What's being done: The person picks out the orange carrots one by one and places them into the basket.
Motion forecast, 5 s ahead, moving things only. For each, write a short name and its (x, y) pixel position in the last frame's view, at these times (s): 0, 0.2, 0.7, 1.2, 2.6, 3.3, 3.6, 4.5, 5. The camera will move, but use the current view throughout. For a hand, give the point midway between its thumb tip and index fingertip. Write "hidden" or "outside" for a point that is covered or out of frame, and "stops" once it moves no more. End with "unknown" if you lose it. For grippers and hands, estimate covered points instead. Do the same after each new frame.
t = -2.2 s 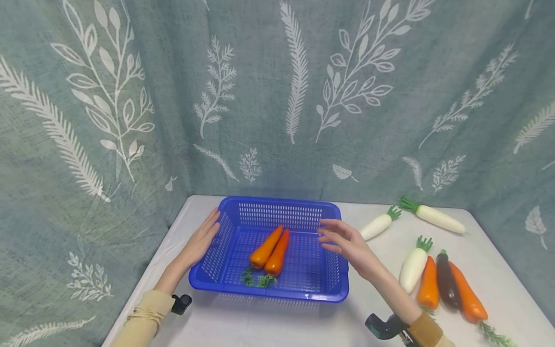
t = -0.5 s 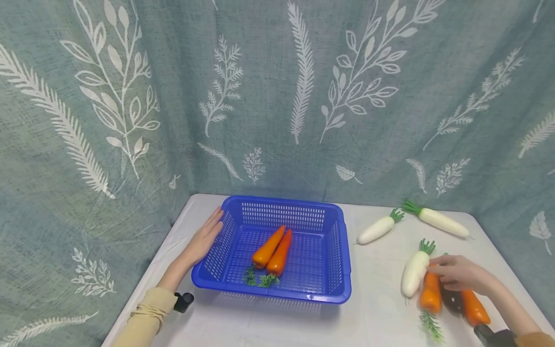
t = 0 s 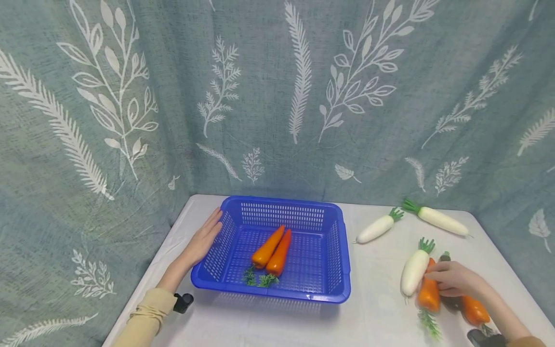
orange carrot with green leaves: (428, 288) (425, 287) (418, 282) (414, 281) (416, 263) (412, 254) (408, 249) (390, 240) (374, 235)
white radish with green top: (414, 272) (413, 271) (407, 267) stops
right hand: (410, 273) (407, 272) (403, 267) (398, 264) (405, 248) (401, 240) (397, 236) (379, 226) (364, 220)

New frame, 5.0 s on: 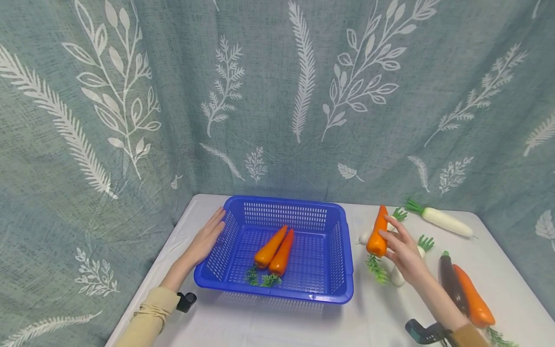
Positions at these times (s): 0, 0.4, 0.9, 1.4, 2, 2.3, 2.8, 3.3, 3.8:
orange carrot with green leaves: (378, 234) (366, 230) (348, 225) (331, 226) (313, 232) (305, 232) (297, 233) (296, 246) (295, 254)
right hand: (368, 220) (357, 217) (340, 213) (323, 216) (304, 220) (297, 222) (289, 221) (286, 233) (283, 242)

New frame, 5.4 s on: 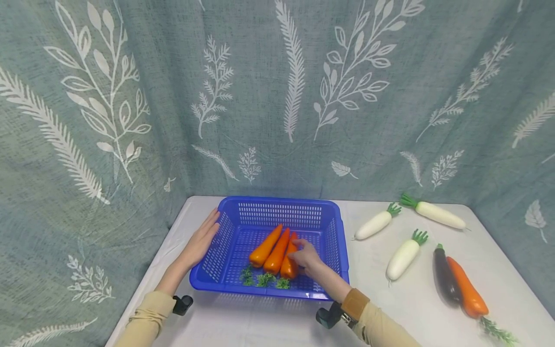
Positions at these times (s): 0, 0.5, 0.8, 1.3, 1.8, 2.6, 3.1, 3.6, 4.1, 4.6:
right hand: (279, 248) (281, 246) (284, 240) (282, 228) (287, 224) (308, 224) (330, 224) (351, 227) (377, 231) (401, 233)

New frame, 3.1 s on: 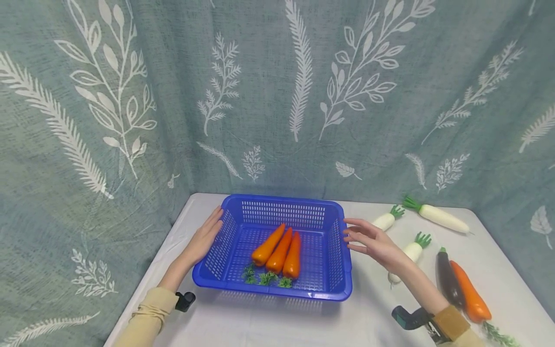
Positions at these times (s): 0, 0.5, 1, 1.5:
right hand: (334, 224) (355, 228) (381, 232) (406, 235)

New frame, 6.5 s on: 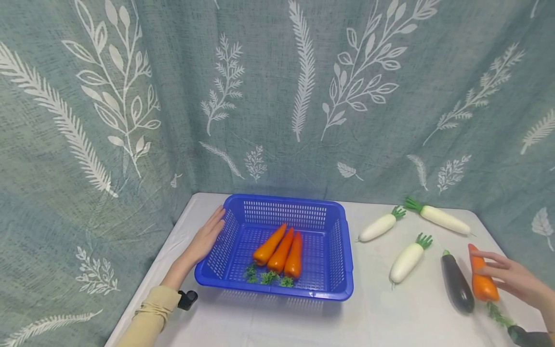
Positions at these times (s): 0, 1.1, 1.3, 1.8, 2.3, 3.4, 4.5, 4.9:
orange carrot with green leaves: (481, 277) (462, 263) (456, 260) (438, 252) (421, 248) (384, 240) (352, 234) (339, 233)
right hand: (453, 260) (440, 246) (433, 242) (422, 235) (402, 232) (371, 222) (341, 217) (329, 218)

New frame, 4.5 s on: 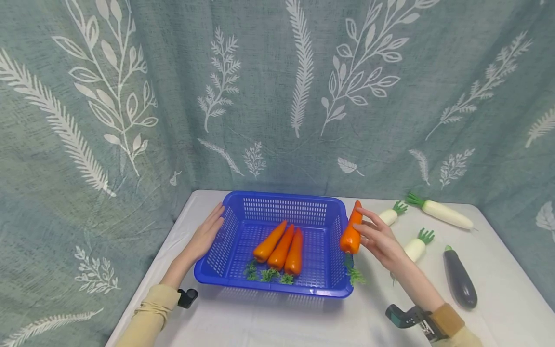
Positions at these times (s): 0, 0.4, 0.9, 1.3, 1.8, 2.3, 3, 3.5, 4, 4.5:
orange carrot with green leaves: (352, 231) (339, 231) (325, 232) (317, 235) (310, 241) (310, 253) (307, 262) (307, 263) (309, 261) (309, 260)
right hand: (341, 214) (329, 215) (316, 218) (308, 220) (301, 226) (297, 239) (295, 248) (295, 249) (298, 247) (300, 231)

